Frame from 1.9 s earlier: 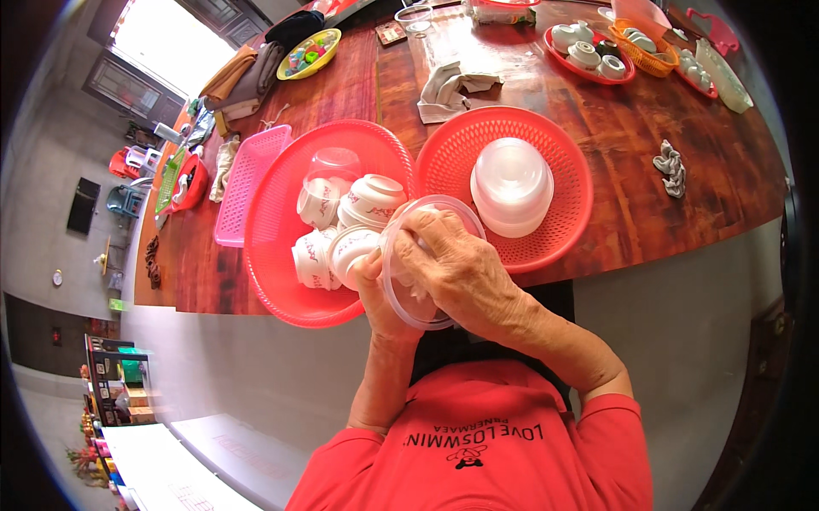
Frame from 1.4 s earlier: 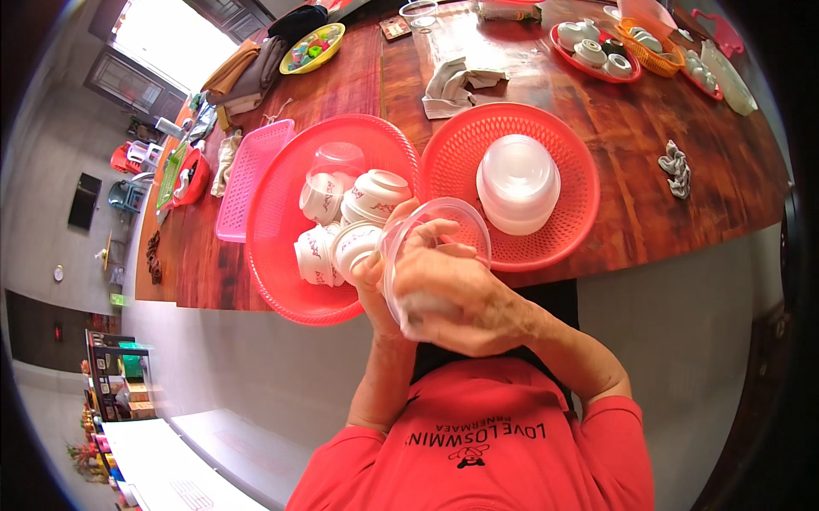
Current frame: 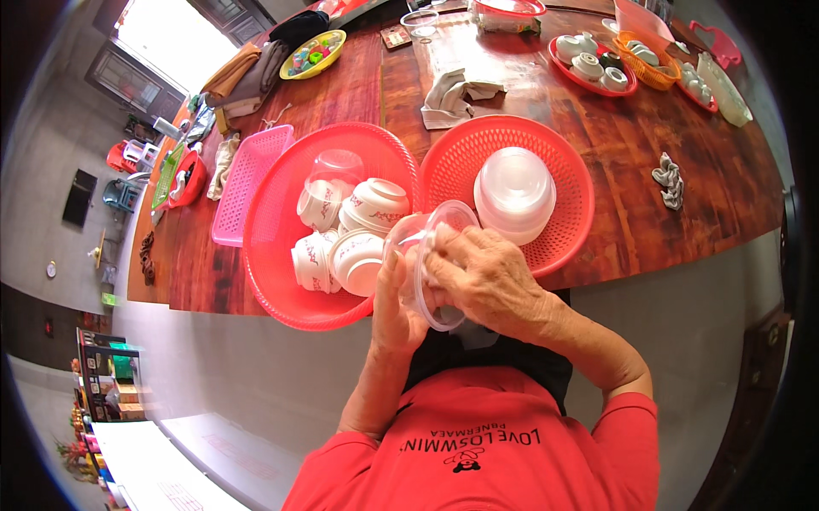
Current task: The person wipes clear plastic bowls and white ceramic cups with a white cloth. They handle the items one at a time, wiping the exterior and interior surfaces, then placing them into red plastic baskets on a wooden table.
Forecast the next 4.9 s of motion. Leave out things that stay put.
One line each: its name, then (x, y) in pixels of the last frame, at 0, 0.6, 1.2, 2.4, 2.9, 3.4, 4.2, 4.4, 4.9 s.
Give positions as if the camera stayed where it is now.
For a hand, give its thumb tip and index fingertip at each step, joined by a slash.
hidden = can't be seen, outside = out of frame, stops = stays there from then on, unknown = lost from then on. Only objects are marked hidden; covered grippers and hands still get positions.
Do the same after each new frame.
white wiping cloth: (440, 245) (416, 216) (435, 203) (440, 257) (424, 293) (422, 302) (475, 296) (482, 294) (496, 291)
clear plastic bowl: (433, 264) (437, 279) (448, 281) (420, 263) (429, 261) (398, 248) (317, 171) (323, 168) (335, 161)
left hand: (378, 248)/(413, 220) (378, 264)/(421, 224) (390, 251)/(436, 223) (355, 246)/(410, 214) (378, 245)/(421, 223) (361, 241)/(380, 209) (343, 177)/(298, 142) (353, 175)/(313, 139) (359, 172)/(328, 132)
right hand: (444, 284)/(435, 263) (421, 272)/(409, 246) (437, 256)/(438, 213) (463, 285)/(452, 265) (446, 309)/(434, 295) (440, 319)/(426, 302) (487, 302)/(480, 289) (495, 300)/(487, 285) (500, 299)/(497, 281)

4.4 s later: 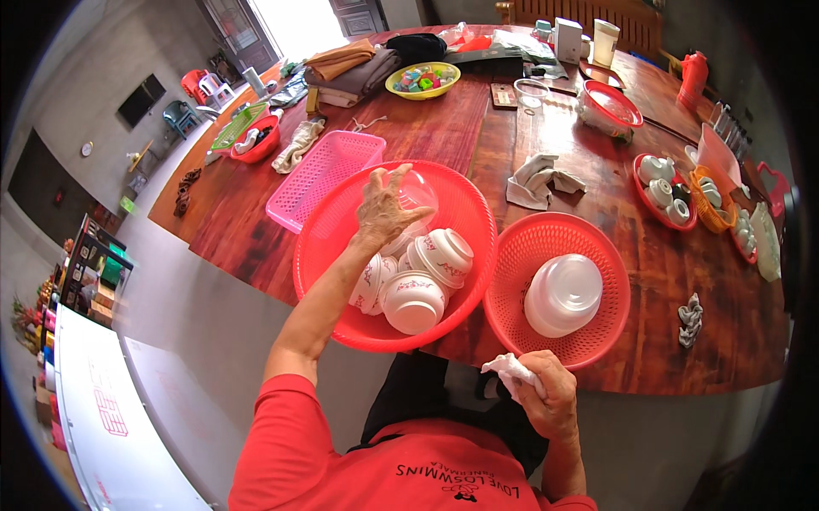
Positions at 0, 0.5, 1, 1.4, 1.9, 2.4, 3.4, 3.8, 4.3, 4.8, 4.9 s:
white wiping cloth: (511, 370) (522, 371) (528, 384) (539, 390) (584, 359) (572, 330) (597, 333) (610, 302) (560, 297) (617, 304) (606, 303)
clear plastic bowl: (569, 287) (569, 287) (569, 287) (576, 282) (540, 261) (522, 291) (541, 308) (522, 293) (536, 302) (557, 347) (552, 350)
clear plastic bowl: hidden hidden hidden hidden (553, 267) (539, 287) (567, 294) (571, 273) stops
left hand: (428, 216)/(406, 166) (434, 215)/(422, 166) (511, 252)/(507, 186) (571, 316)/(575, 238) (541, 288)/(514, 221) (522, 335)/(500, 253) (542, 339)/(544, 267) (530, 338)/(505, 247) (542, 342)/(530, 274) (520, 354)/(525, 290) (515, 352)/(530, 326)
right hand: (518, 378)/(519, 365) (521, 379)/(527, 364) (528, 392)/(537, 379) (537, 397)/(546, 384) (578, 366)/(588, 354) (560, 334)/(577, 315) (604, 323)/(598, 309) (620, 287)/(613, 280) (541, 329)/(548, 304) (601, 300)/(597, 294) (595, 297)/(594, 290)

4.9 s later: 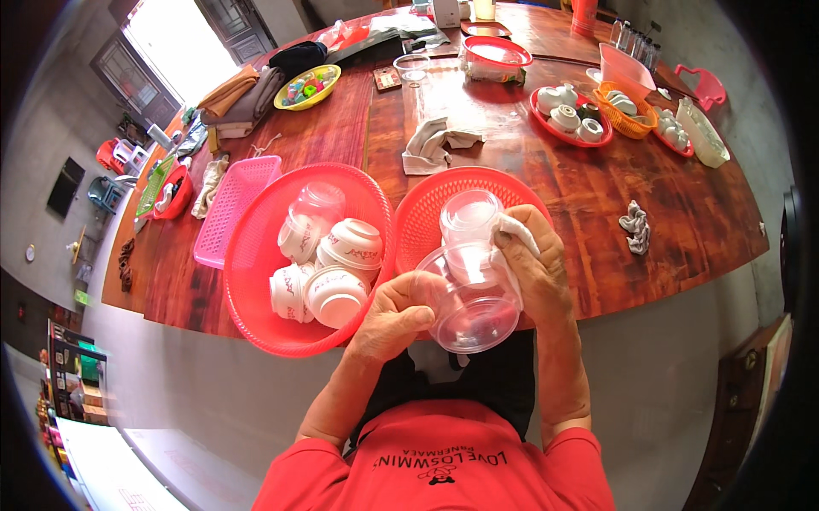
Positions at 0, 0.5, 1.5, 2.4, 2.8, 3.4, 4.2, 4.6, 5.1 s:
white wiping cloth: (513, 236) (442, 258) (424, 247) (424, 283) (434, 277) (458, 276) (441, 263) (411, 292) (432, 284)
clear plastic bowl: (468, 299) (450, 285) (438, 288) (404, 277) (392, 281) (399, 269) (420, 318) (428, 336) (415, 296)
left hand: (429, 312)/(440, 283) (448, 314)/(442, 298) (410, 306)/(435, 288) (377, 283)/(401, 279) (352, 285)/(376, 283) (338, 279)/(360, 265) (350, 307)/(403, 326) (367, 305)/(420, 325) (356, 293)/(406, 311)
right hand: (498, 234)/(496, 227) (442, 303)/(439, 264) (441, 277)/(432, 249) (429, 310)/(421, 289) (441, 297)/(436, 285) (450, 291)/(449, 288) (451, 275)/(444, 260) (431, 311)/(425, 288) (435, 308)/(433, 283)

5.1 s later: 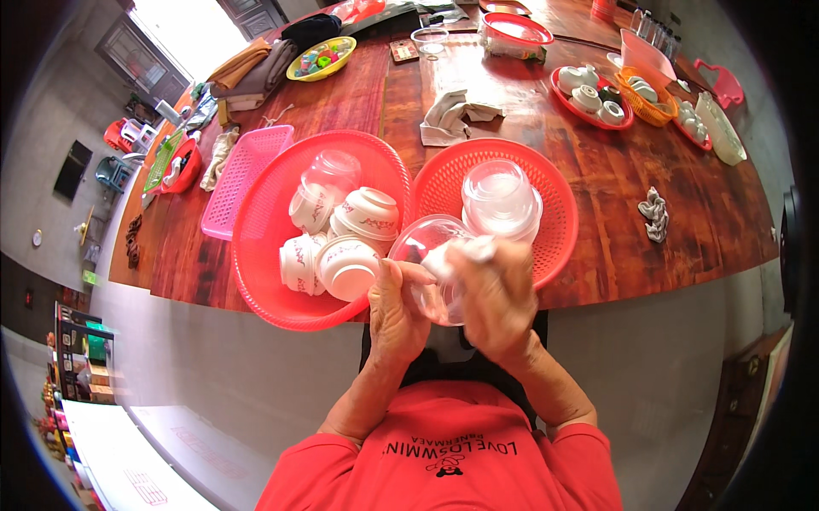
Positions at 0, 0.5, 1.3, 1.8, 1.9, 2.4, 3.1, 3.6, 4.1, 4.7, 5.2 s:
white wiping cloth: (454, 255) (435, 261) (468, 258) (460, 227) (458, 223) (456, 231) (418, 247) (470, 242) (435, 258) (471, 251) (476, 240)
clear plastic bowl: (435, 268) (437, 263) (461, 310) (447, 284) (449, 281) (450, 295) (431, 288) (421, 261) (413, 255) (432, 246) (429, 279)
left hand: (371, 264)/(424, 284) (391, 275)/(439, 285) (447, 333)/(454, 306) (457, 340)/(441, 324) (460, 335)/(443, 318) (460, 348)/(442, 338) (460, 327)/(456, 290) (408, 316)/(396, 297) (402, 268)/(405, 266) (383, 248)/(425, 229) (425, 344)/(384, 208)
right hand: (456, 281)/(457, 254) (448, 286)/(438, 264) (470, 262)/(472, 255) (465, 239)/(466, 223) (464, 237)/(464, 221) (466, 239)/(469, 228) (431, 282)/(430, 266) (481, 222)/(465, 220) (433, 296)/(433, 269) (465, 266)/(473, 243) (472, 242)/(471, 235)

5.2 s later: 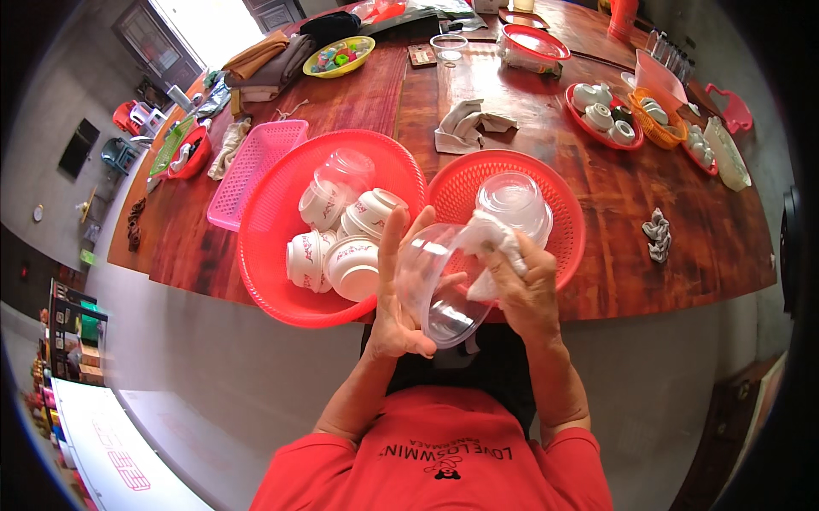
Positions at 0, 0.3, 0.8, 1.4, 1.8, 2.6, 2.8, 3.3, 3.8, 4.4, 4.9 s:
white wiping cloth: (488, 248) (478, 244) (435, 280) (430, 264) (431, 257) (439, 302) (423, 315) (452, 254) (430, 306) (423, 286) (463, 254)
clear plastic bowl: (443, 284) (425, 276) (432, 283) (437, 284) (438, 281) (440, 263) (428, 264) (438, 284) (441, 280) (443, 268) (444, 288)
left hand: (437, 347)/(401, 210) (384, 310)/(406, 215) (404, 308)/(414, 226) (389, 301)/(410, 242) (398, 300)/(419, 227) (411, 281)/(413, 216) (409, 298)/(402, 219) (382, 248)/(441, 236) (385, 256)/(441, 242) (377, 251)/(437, 245) (382, 259)/(433, 235)
right hand: (483, 250)/(483, 243) (467, 270)/(483, 244) (439, 317)/(425, 295) (431, 288)/(428, 258) (447, 283)/(436, 248) (441, 315)/(435, 296) (412, 353)/(397, 306) (458, 279)/(452, 256) (428, 320)/(419, 304) (427, 321)/(428, 305) (467, 268)/(475, 254)

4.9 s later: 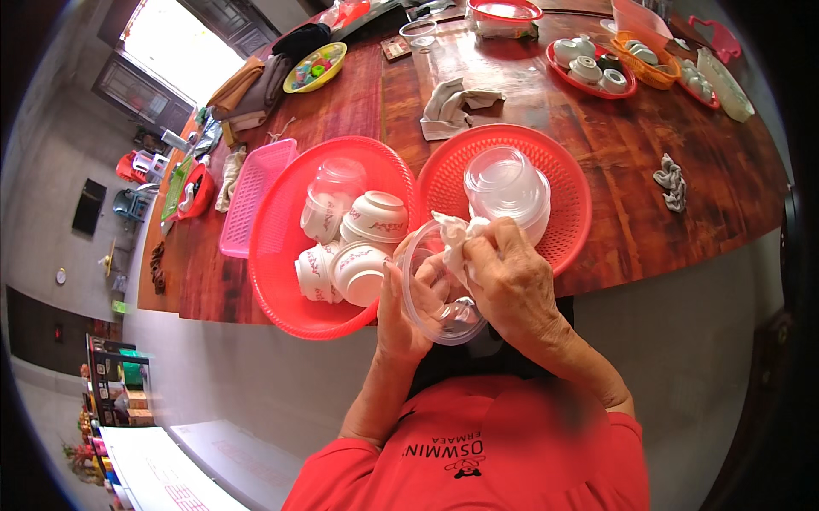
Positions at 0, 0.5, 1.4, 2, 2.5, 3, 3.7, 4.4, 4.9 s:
white wiping cloth: (457, 243) (402, 305) (420, 276) (409, 315) (405, 313) (449, 299) (469, 296) (511, 290) (474, 212)
clear plastic bowl: (444, 281) (429, 271) (423, 275) (422, 289) (380, 261) (269, 225) (278, 225) (290, 225) (290, 225)
clear plastic bowl: (502, 181) (502, 181) (502, 181) (502, 181) (502, 181) (502, 181) (502, 181) (471, 153) (439, 232)
left hand: (373, 264)/(425, 229) (349, 257)/(418, 227) (348, 276)/(400, 225) (349, 284)/(401, 231) (332, 255)/(371, 220) (274, 200)/(251, 202) (311, 192)/(274, 187) (501, 190)/(440, 123) (478, 275)/(416, 191)
right hand: (465, 257)/(469, 241) (426, 342)/(416, 338) (440, 302)/(423, 276) (434, 345)/(413, 339) (437, 342)/(409, 334) (462, 329)/(449, 325) (476, 326)/(464, 320) (512, 319)/(506, 310) (464, 263)/(451, 229)

